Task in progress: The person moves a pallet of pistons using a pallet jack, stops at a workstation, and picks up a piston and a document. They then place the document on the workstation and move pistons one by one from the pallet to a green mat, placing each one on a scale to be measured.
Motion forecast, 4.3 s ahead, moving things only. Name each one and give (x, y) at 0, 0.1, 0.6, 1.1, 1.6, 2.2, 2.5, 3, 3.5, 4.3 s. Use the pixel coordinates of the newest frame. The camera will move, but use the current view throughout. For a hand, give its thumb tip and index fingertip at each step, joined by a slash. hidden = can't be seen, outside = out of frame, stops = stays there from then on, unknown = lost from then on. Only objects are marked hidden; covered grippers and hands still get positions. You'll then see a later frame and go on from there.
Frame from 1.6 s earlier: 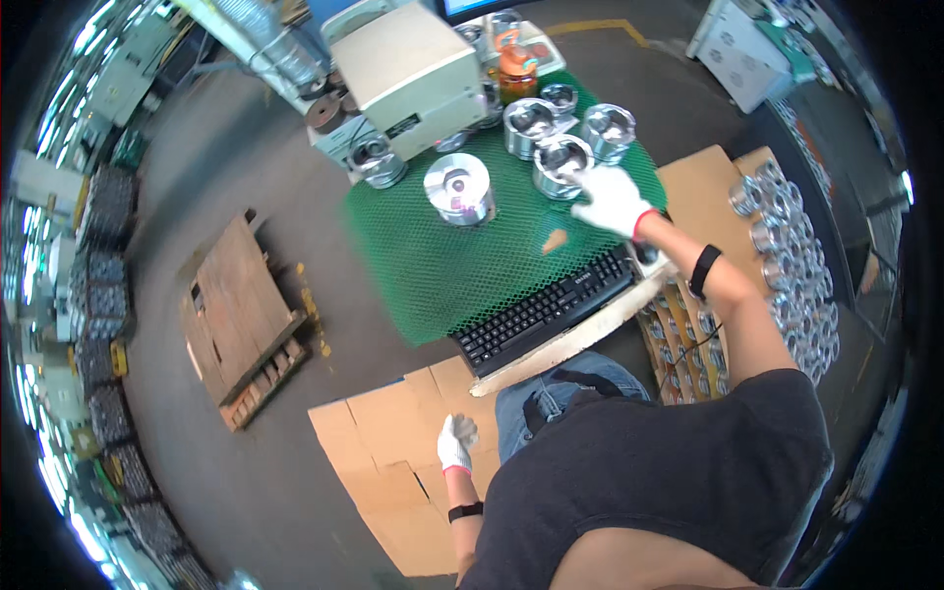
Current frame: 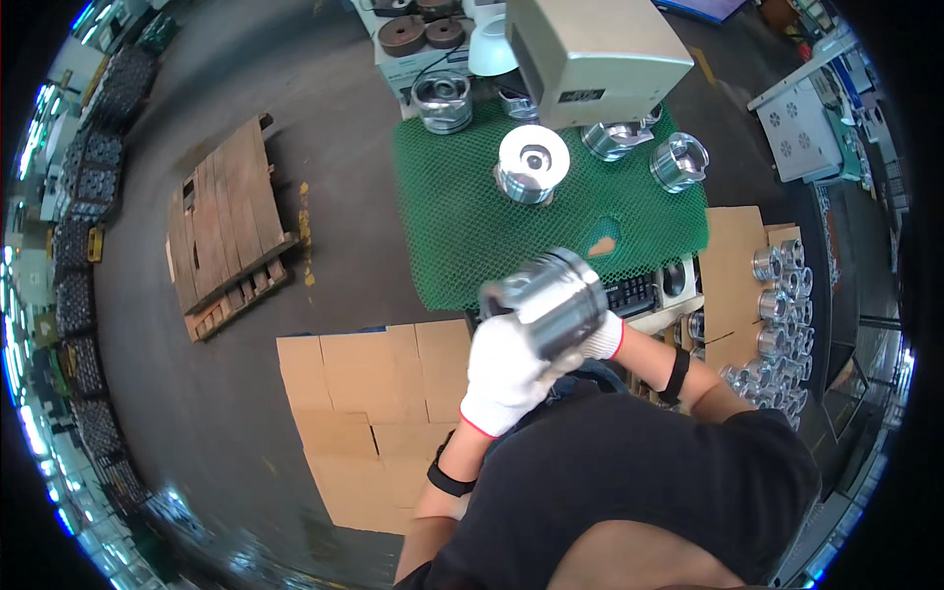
shiny metal piston: (533, 164) (533, 164) (511, 168) (497, 313) (432, 393) (433, 380) (419, 346) (452, 327) (492, 352) (452, 230)
shiny metal piston: (546, 304) (576, 291) (671, 303) (549, 172) (518, 157) (499, 150) (523, 166) stops
left hand: (577, 353)/(559, 318) (577, 366)/(564, 328) (516, 172)/(489, 167) (505, 335)/(471, 295) (432, 403)/(410, 382) (410, 363)/(420, 372) (402, 341)/(404, 329) (434, 310)/(438, 291) (461, 326)/(453, 300) (448, 386)/(452, 377)
right hand: (529, 345)/(513, 294) (544, 344)/(532, 298) (685, 303)/(668, 296) (567, 168)/(565, 156) (525, 151)/(527, 144) (467, 190)/(473, 141) (509, 268)/(516, 222) (576, 312)/(586, 283) (569, 317)/(551, 305) (452, 247)/(453, 236)

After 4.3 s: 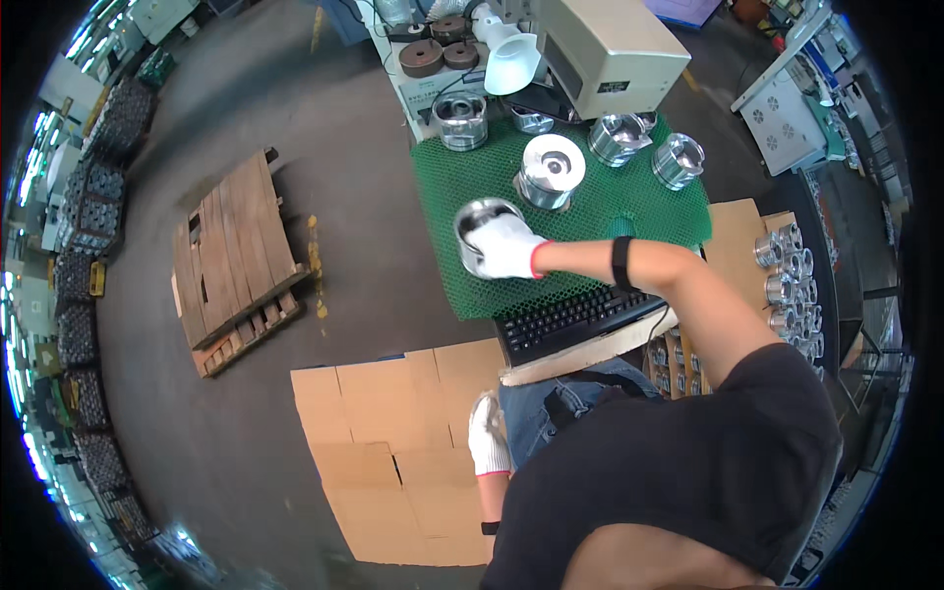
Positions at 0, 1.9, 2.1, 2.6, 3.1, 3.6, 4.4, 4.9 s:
shiny metal piston: (488, 236) (470, 176) stops
shiny metal piston: (550, 171) (550, 171) (550, 171) (550, 171) (579, 212) (496, 412) (511, 384) (555, 371)
shiny metal piston: (677, 161) (510, 375) (511, 323) (649, 298) (651, 233) (555, 172) (556, 159) (546, 170)
left hand: (485, 400)/(488, 392) (456, 355)/(488, 328) (449, 340)/(451, 314) (526, 249)/(527, 250) (574, 258)/(525, 216) (497, 424)/(456, 407) (506, 389)/(475, 369) (533, 377)/(539, 355)
right hand: (480, 260)/(480, 251) (542, 362)/(508, 340) (540, 308)/(513, 294) (659, 297)/(649, 296) (663, 234)/(653, 227) (559, 162)/(556, 154) (549, 189)/(555, 141) (594, 317)/(574, 319)

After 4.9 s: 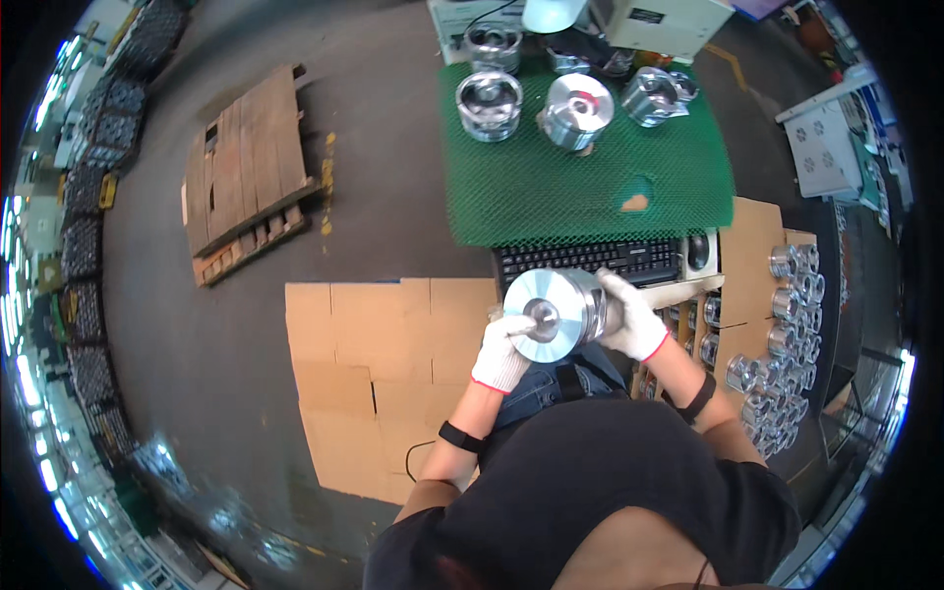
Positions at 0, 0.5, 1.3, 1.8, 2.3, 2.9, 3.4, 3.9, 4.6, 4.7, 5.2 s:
shiny metal piston: (555, 314) (552, 270) (485, 152) (496, 173) stops
shiny metal piston: (577, 112) (577, 112) (577, 112) (577, 112) (577, 112) (577, 112) (577, 112) (605, 210) (457, 360) (457, 372) (484, 329)
shiny metal piston: (651, 96) (651, 96) (651, 96) (642, 87) (620, 248) (520, 264) (684, 270) (652, 170) (573, 119) (569, 121) (583, 128)
left hand: (526, 323)/(536, 303) (477, 329)/(484, 321) (461, 309)/(465, 302) (505, 280)/(508, 272) (459, 325)/(466, 318) (447, 272)/(472, 245) (533, 155)/(529, 158) (597, 244)/(555, 188) (455, 373)/(423, 355) (452, 381)/(429, 362) (474, 331)/(469, 313)
right hand: (601, 272)/(579, 271) (541, 292)/(541, 277) (483, 220)/(474, 192) (629, 124)/(628, 116) (601, 268)/(598, 256) (568, 239)/(535, 232) (697, 278)/(680, 275) (659, 178)/(651, 168) (579, 120)/(589, 98) (563, 135)/(570, 91) (571, 175)/(583, 130)

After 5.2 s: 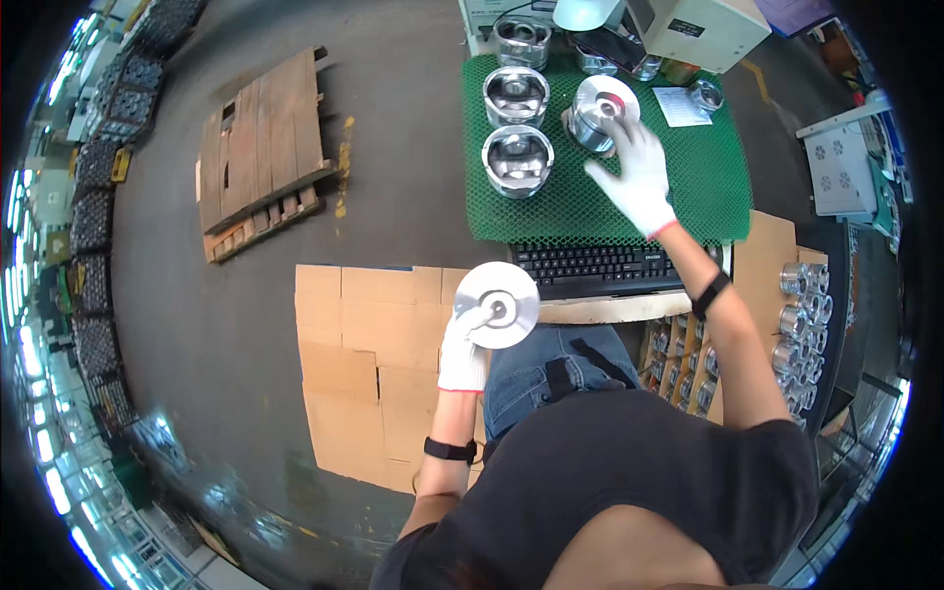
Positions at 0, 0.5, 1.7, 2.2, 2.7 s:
shiny metal piston: (518, 161) (518, 161) (518, 161) (530, 165) (629, 275)
shiny metal piston: (496, 305) (595, 321) (526, 237) (516, 239) (628, 348)
left hand: (483, 312)/(480, 294) (557, 325)/(567, 311) (486, 251)/(515, 242) (482, 241)/(513, 244) (502, 180)/(482, 160)
right hand: (590, 164)/(604, 121) (613, 283)/(592, 296) (536, 288)/(517, 254) (529, 212)/(521, 182) (628, 320)/(618, 287)

